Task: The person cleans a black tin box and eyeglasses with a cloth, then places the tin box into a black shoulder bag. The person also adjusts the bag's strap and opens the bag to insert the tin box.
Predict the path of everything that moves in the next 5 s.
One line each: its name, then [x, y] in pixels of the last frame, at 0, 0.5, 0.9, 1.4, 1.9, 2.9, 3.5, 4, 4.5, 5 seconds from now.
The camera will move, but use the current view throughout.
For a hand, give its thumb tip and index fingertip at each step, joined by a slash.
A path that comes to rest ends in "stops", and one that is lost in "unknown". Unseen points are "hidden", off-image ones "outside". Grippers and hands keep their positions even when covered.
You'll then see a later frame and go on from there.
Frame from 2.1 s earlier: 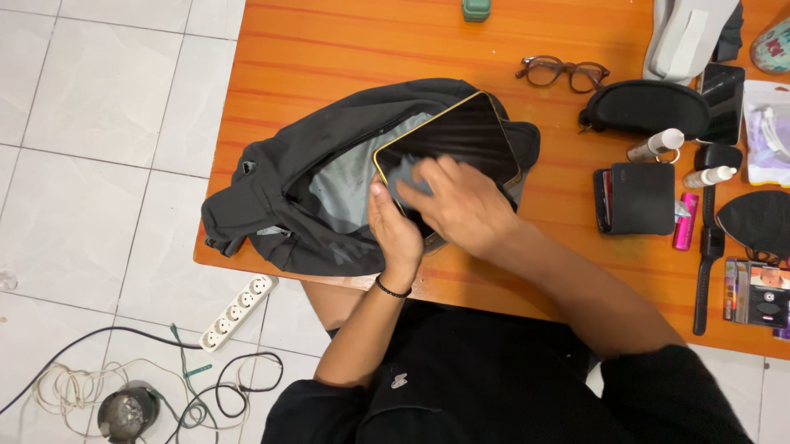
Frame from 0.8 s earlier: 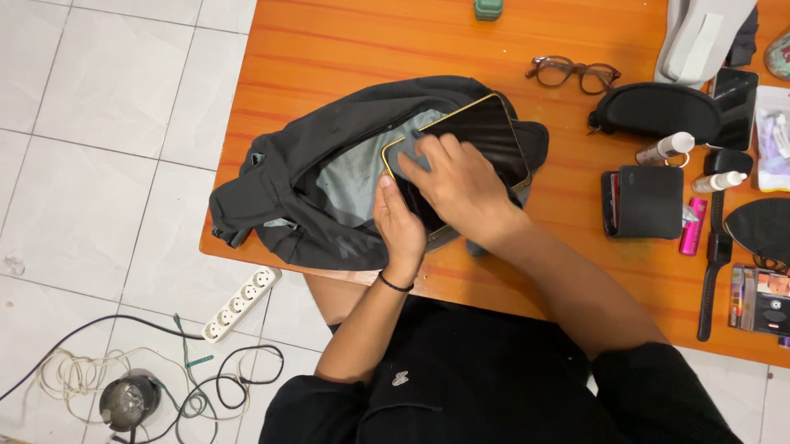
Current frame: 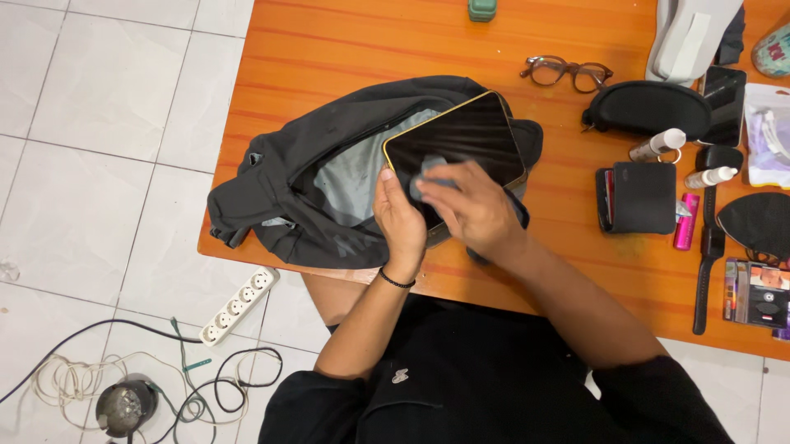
black tablet-like tin box with yellow edge: [456, 162] [484, 160] [486, 153] [508, 128] [518, 138] [512, 138] [516, 138] [518, 138] [515, 139] [514, 143]
gray cleaning cloth: [442, 183] [459, 181] [457, 177] [504, 199] [512, 195] [521, 195] [511, 191] [512, 202] [546, 207] [535, 198]
left hand: [385, 172]/[403, 151] [449, 256]/[393, 137] [459, 236]/[406, 127] [485, 200]/[443, 55] [489, 206]/[454, 71] [484, 210]/[444, 78] [483, 213]/[447, 82] stops
right hand: [428, 200]/[421, 182] [444, 155]/[445, 141] [446, 150]/[445, 136] [497, 183]/[491, 168] [485, 131]/[479, 113] [505, 135]/[502, 122] [485, 113]/[484, 100] [475, 130]/[472, 115] [518, 117]/[517, 105] [508, 111]/[506, 102]

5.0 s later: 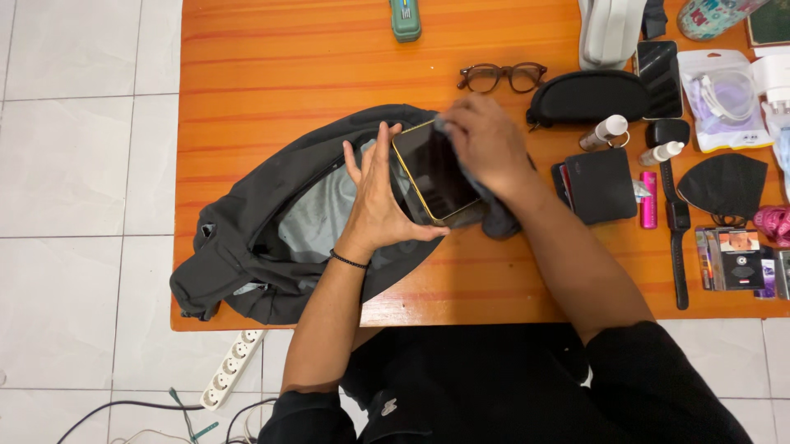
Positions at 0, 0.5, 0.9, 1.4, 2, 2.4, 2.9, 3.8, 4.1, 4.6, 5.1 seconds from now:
black tablet-like tin box with yellow edge: [457, 163] [457, 161] [463, 159] [463, 156] [464, 156] [467, 153] [465, 154] [463, 151] [466, 151] stops
gray cleaning cloth: [494, 207] [515, 194] [478, 229] [500, 210] [495, 225] [478, 240] [523, 211] [532, 235] [524, 257] [527, 249] [523, 261]
left hand: [448, 234]/[379, 122] [449, 232]/[380, 122] [454, 230]/[381, 123] [455, 231]/[388, 123] [457, 229]/[386, 122] [457, 229]/[392, 125] [458, 231]/[390, 123] [456, 231]/[389, 123] [456, 230]/[390, 123] [455, 230]/[401, 126] [460, 231]/[396, 126]
right hand: [449, 128]/[444, 119] [487, 109]/[485, 102] [427, 152]/[424, 138] [471, 125]/[470, 117] [452, 146]/[449, 136] [427, 172]/[421, 157] [505, 130]/[504, 121] [515, 160]/[514, 149] [483, 191]/[479, 177] [504, 177]/[502, 166] [496, 188]/[496, 176]

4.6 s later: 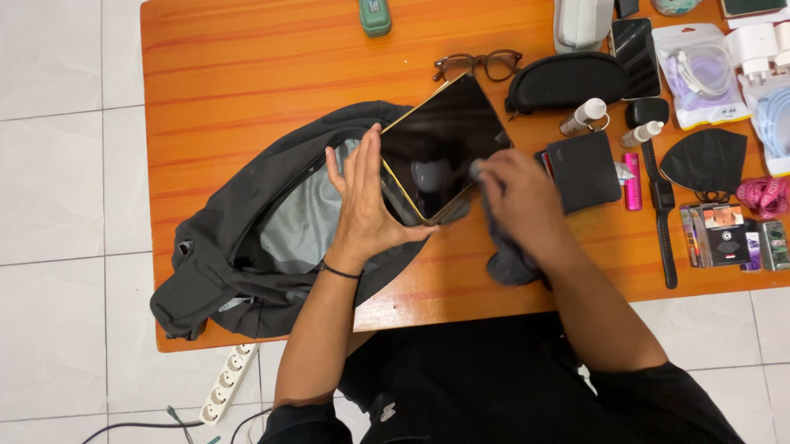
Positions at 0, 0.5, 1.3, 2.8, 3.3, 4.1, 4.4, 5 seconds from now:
black tablet-like tin box with yellow edge: [446, 147] [444, 151] [441, 147] [417, 151] [389, 105] [356, 204] [358, 209] [352, 215]
gray cleaning cloth: [507, 249] [504, 260] [496, 287] [493, 280] stops
left hand: [436, 232]/[371, 132] [441, 233]/[366, 132] [440, 231]/[358, 135] [422, 219]/[312, 117] [306, 176]/[273, 101] [227, 244]/[264, 122] [245, 225]/[286, 133] [253, 213]/[297, 133]
right hand: [481, 175]/[478, 165] [474, 188]/[472, 176] [446, 224]/[436, 211] [499, 183]/[508, 136] [455, 132]/[458, 104] [490, 121]/[468, 120] [456, 159]/[452, 158] [424, 260]/[410, 245]

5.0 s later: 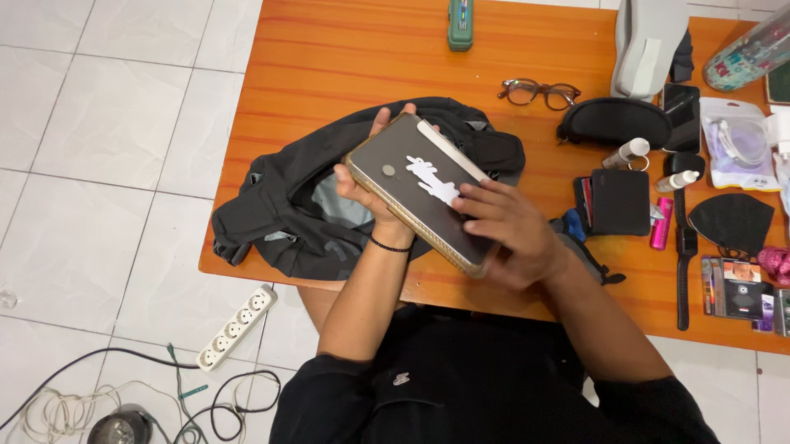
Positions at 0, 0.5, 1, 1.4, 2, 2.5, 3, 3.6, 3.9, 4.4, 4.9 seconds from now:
black tablet-like tin box with yellow edge: [423, 191] [443, 185] [439, 166] [408, 137] [377, 152] [397, 161] hidden hidden hidden hidden hidden
black shoulder bag: [355, 192] [355, 192] [355, 192] [355, 192] [355, 192] [370, 171] [366, 161] [364, 162] [370, 162] [362, 170] [362, 167]
left hand: [334, 169]/[391, 111] [380, 170]/[411, 131] [408, 167]/[412, 138] [370, 142]/[351, 119] [343, 169]/[334, 146] [294, 134]/[293, 119] [290, 138]/[284, 122] [333, 243]/[318, 224] [327, 254]/[315, 242] [341, 233]/[303, 239] [341, 192]/[339, 188]
right hand: [479, 247]/[474, 226] [459, 222]/[453, 213] [485, 158]/[485, 112] [429, 141]/[430, 120] [405, 161]/[407, 150] [430, 161]/[430, 144] [354, 175]/[333, 161] [333, 210]/[315, 185] [376, 205]/[384, 191] [407, 220]/[436, 205] [426, 169]/[417, 149]

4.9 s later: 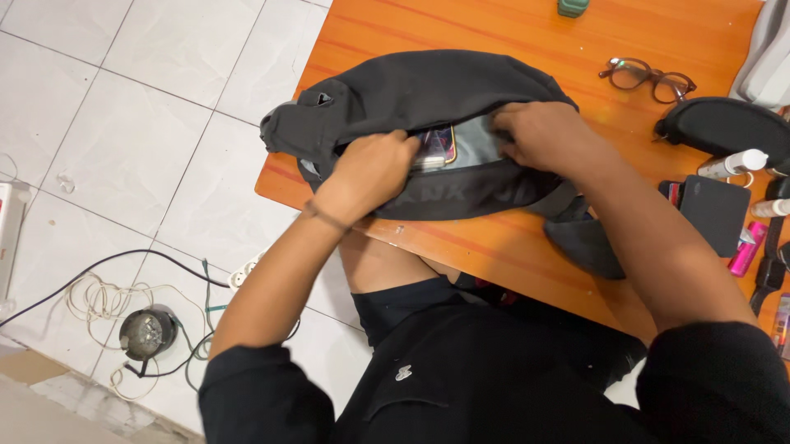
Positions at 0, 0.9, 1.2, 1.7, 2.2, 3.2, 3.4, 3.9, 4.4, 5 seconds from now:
gray cleaning cloth: [584, 242] [584, 242] [584, 242] [584, 242] [603, 261] [643, 252] [645, 228] [622, 224] [617, 225] [612, 226]
black shoulder bag: [430, 134] [412, 143] [434, 138] [394, 151] stops
brown-framed eyeglasses: [649, 79] [649, 79] [649, 79] [649, 79] [649, 79] [663, 148] [653, 182] [628, 211] [624, 209] [612, 206]
left hand: [405, 157]/[403, 151] [438, 172]/[441, 153] [497, 175]/[503, 156] [578, 234]/[591, 203] [621, 246]/[638, 232] [653, 155]/[647, 158] [649, 190]/[638, 191] [624, 230]/[619, 227] [617, 232]/[612, 229] [613, 224]/[599, 221]
right hand: [499, 151]/[495, 127] [477, 160]/[477, 145] [508, 197]/[511, 174] [767, 319]/[766, 310] [622, 288]/[640, 283] [713, 255]/[708, 227] [687, 219]/[701, 196] [644, 202]/[647, 194] [638, 197]/[637, 206] [639, 205]/[634, 203]

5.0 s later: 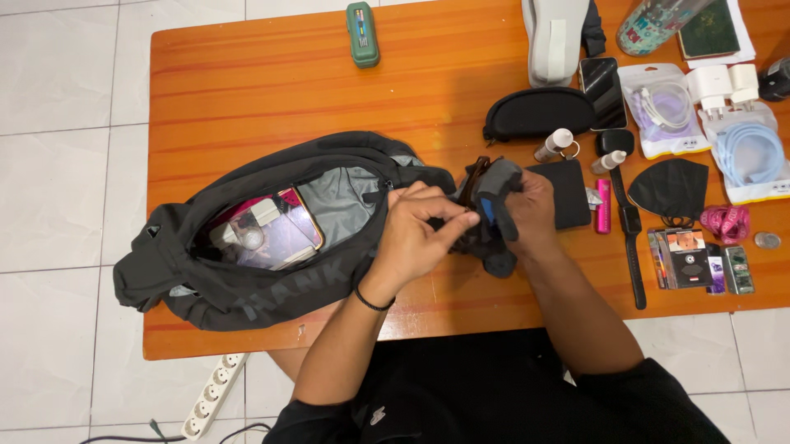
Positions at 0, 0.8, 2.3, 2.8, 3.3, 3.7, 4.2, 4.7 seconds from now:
gray cleaning cloth: [494, 210] [448, 223] [481, 211] [454, 213] [466, 214] [466, 216] [497, 204] [468, 217]
brown-framed eyeglasses: [472, 201] [463, 175] [402, 152] [447, 161] [464, 160] [447, 186] [426, 192] [433, 200]
left hand: [473, 220]/[462, 222] [456, 188]/[450, 191] [409, 165]/[411, 174] [439, 175]/[439, 180] [449, 196]/[447, 179] [443, 196]/[436, 189] [420, 191]/[418, 180] [398, 201]/[407, 170]
right hand: [499, 187]/[493, 188] [457, 215]/[459, 198] [500, 178]/[492, 174] [458, 199]/[459, 175] [466, 194]/[461, 183] [460, 199]/[460, 189] [511, 173]/[510, 159] [474, 200]/[467, 184]

